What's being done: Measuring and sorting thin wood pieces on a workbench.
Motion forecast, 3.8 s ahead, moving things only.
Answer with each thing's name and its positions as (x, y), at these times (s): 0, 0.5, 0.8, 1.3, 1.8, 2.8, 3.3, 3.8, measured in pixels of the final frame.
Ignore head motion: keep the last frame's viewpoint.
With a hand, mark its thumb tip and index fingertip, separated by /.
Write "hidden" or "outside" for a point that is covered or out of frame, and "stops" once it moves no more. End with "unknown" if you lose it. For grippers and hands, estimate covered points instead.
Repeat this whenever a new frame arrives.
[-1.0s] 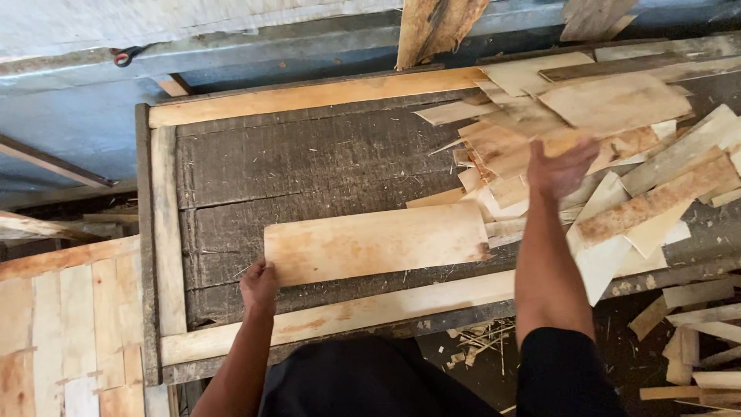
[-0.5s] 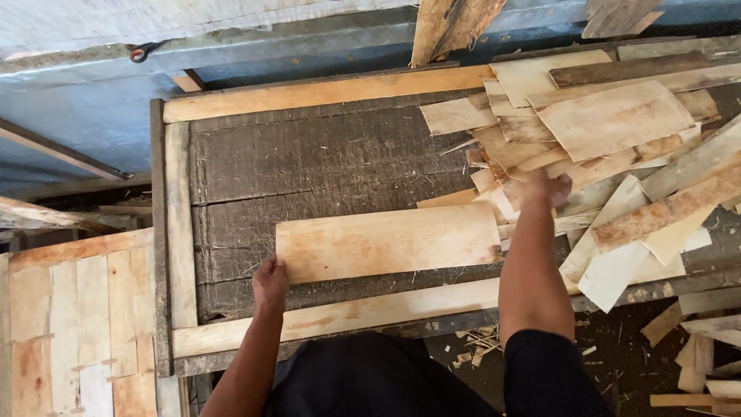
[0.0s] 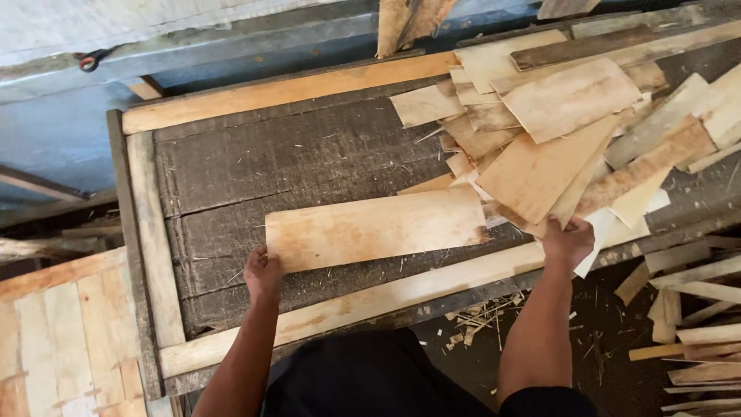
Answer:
short orange-tinted wood veneer sheet: (376, 229) (373, 230) (371, 227) (371, 234) (370, 230) (447, 168) (519, 114) (519, 126)
long pale wood veneer sheet with dark knot: (582, 180) (638, 196) (543, 182) (412, 163) (238, 176) (175, 143) (274, 190) (305, 189)
left hand: (275, 255)/(271, 248) (270, 255)/(267, 246) (270, 253)/(268, 244) (264, 200)/(287, 189) (189, 215)/(196, 215) (95, 228)/(110, 219) (238, 231)/(251, 230) (276, 224)/(285, 223)
right hand: (554, 215)/(566, 217) (675, 231)/(700, 227) unknown

